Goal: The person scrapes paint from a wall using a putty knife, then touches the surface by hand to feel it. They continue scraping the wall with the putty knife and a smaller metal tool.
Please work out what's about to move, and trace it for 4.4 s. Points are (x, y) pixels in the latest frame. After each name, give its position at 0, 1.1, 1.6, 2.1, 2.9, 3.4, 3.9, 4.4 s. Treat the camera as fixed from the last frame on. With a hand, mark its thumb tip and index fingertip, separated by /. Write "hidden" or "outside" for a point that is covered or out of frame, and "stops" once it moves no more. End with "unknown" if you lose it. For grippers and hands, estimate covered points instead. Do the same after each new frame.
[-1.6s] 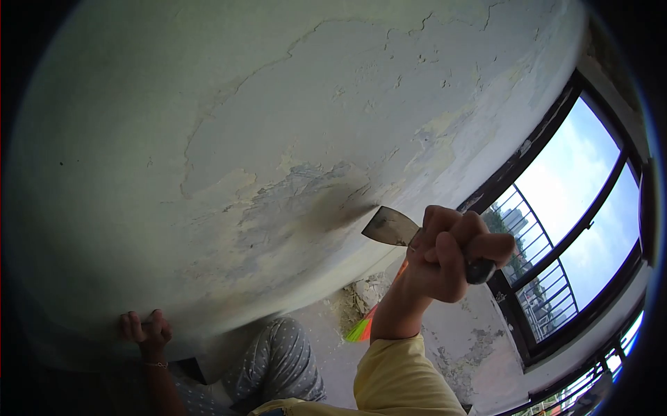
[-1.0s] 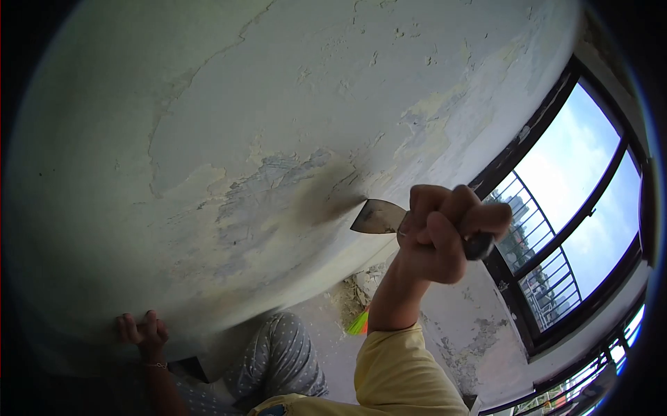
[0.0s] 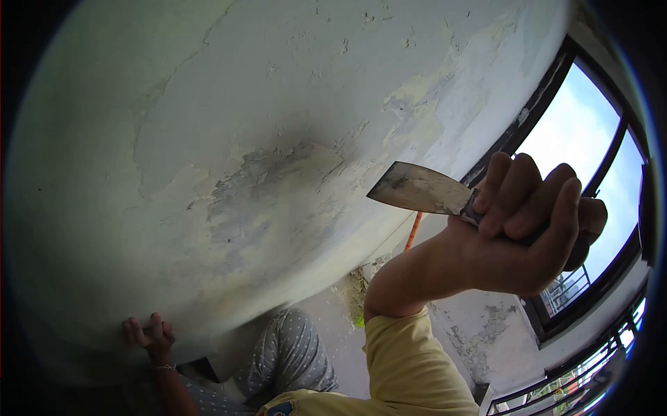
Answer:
metal putty knife with dark handle: (469, 205) (436, 175) (434, 165) (423, 170) (415, 185) (429, 182) (470, 203) (481, 230)
right hand: (550, 163)/(536, 199) (508, 105)/(521, 154) (502, 102)/(510, 134) (488, 101)/(493, 132) (468, 138)/(470, 172) (505, 150)/(505, 186) (559, 190)/(554, 223) (562, 228)/(546, 257)

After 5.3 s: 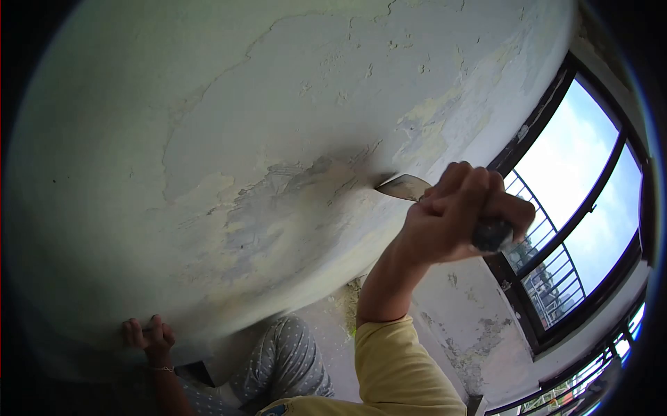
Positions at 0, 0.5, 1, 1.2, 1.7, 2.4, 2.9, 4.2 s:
metal putty knife with dark handle: (429, 200) (436, 207) (456, 223) (430, 220) (412, 210) (423, 207) (438, 227) (364, 315)
left hand: (161, 327)/(150, 315) (161, 326)/(151, 315) (161, 327)/(154, 315) (161, 326)/(152, 316) (162, 327)/(152, 315) (161, 327)/(155, 316) (161, 327)/(149, 314) (322, 230)/(353, 197)
right hand: (484, 168)/(486, 203) (498, 182)/(497, 212) (520, 217)/(512, 247) (501, 211)/(498, 244) (465, 190)/(465, 227) (477, 191)/(466, 225) (483, 218)/(490, 246) (354, 318)/(359, 311)

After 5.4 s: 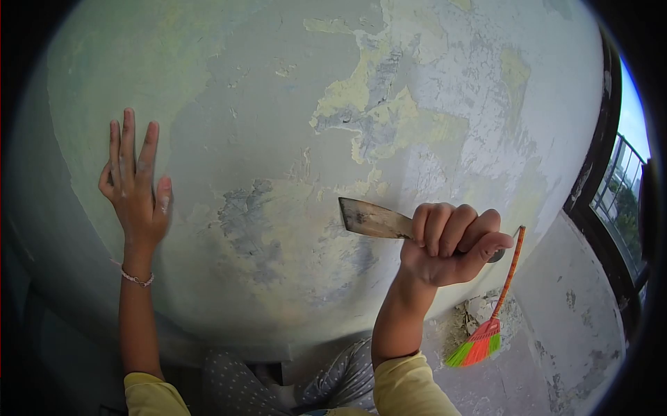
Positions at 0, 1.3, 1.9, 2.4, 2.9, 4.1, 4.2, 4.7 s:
metal putty knife with dark handle: (411, 228) (460, 243) (402, 231) (461, 257) (404, 229) (407, 233) (443, 249) (402, 228)
right hand: (523, 252)/(480, 250) (551, 262)/(509, 264) (514, 244)/(465, 248) (550, 288)/(507, 282) (516, 254)/(470, 257) (519, 258)/(469, 260) (541, 280)/(494, 277) (508, 248)/(461, 253)

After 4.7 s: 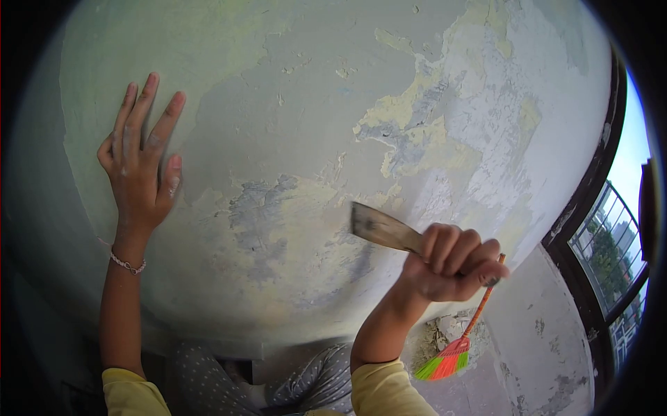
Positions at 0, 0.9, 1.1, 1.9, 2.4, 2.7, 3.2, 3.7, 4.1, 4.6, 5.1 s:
metal putty knife with dark handle: (421, 243) (435, 255) (449, 262) (416, 246) (424, 255) (368, 253) (451, 270) (410, 245) (366, 247) (459, 266) (394, 235)
right hand: (511, 270)/(471, 271) (529, 284)/(487, 282) (530, 291)/(489, 286) (516, 270)/(473, 271) (521, 283)/(479, 280) (474, 266)/(429, 270) (527, 297)/(486, 289) (507, 267)/(463, 266) (476, 244)/(432, 255) (542, 291)/(501, 289) (500, 240)/(457, 250)

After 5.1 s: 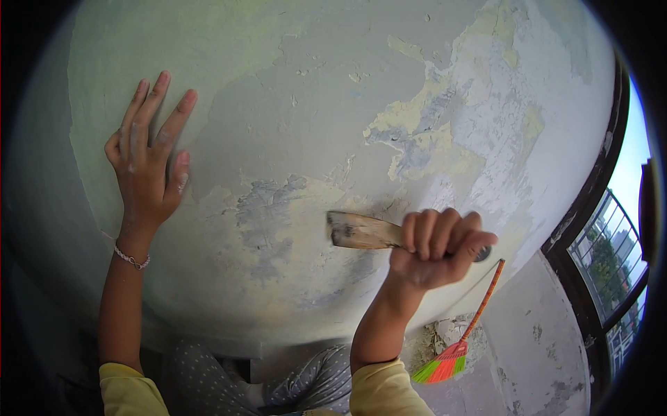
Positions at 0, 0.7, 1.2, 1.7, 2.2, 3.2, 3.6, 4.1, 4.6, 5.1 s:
metal putty knife with dark handle: (400, 236) (415, 245) (426, 251) (447, 255) (404, 248) (332, 239) (357, 240) (330, 281) (392, 230) (376, 269)
right hand: (502, 244)/(460, 252) (521, 284)/(477, 276) (532, 288)/(484, 276) (531, 283)/(485, 275) (503, 278)/(454, 270) (242, 249)/(289, 274) (267, 233)/(315, 263) (243, 260)/(298, 288) (309, 191)/(341, 229) (284, 254)/(332, 283)

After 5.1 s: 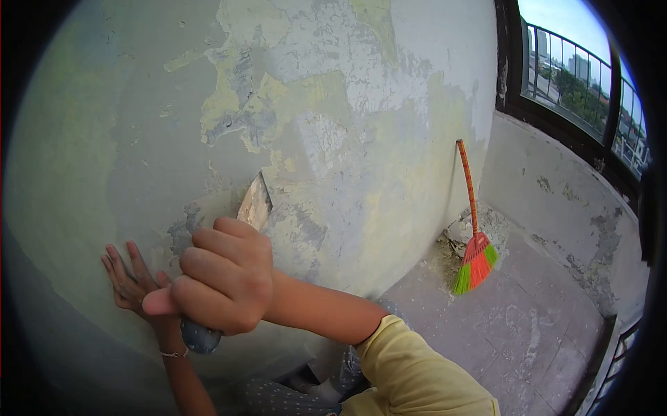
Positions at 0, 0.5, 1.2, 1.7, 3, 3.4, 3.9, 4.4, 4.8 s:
metal putty knife with dark handle: (239, 241) (240, 204) (236, 210) (377, 255) (383, 321) (383, 320) (385, 324) (371, 308) (328, 273)
left hand: (155, 269)/(127, 239) (156, 270)/(127, 243) (158, 272)/(130, 245) (168, 276)/(139, 249) (345, 312)/(416, 363) (342, 306)/(429, 355) (299, 328)/(403, 341) (295, 265)/(268, 215) (251, 294)/(243, 273)
right hand: (160, 272)/(206, 272) (167, 188)/(214, 211) (157, 170)/(205, 207) (351, 218)/(364, 250) (394, 295)/(394, 306) (394, 294)/(394, 306) (396, 292)/(390, 304) (384, 270)/(380, 277) (362, 260)/(379, 254)

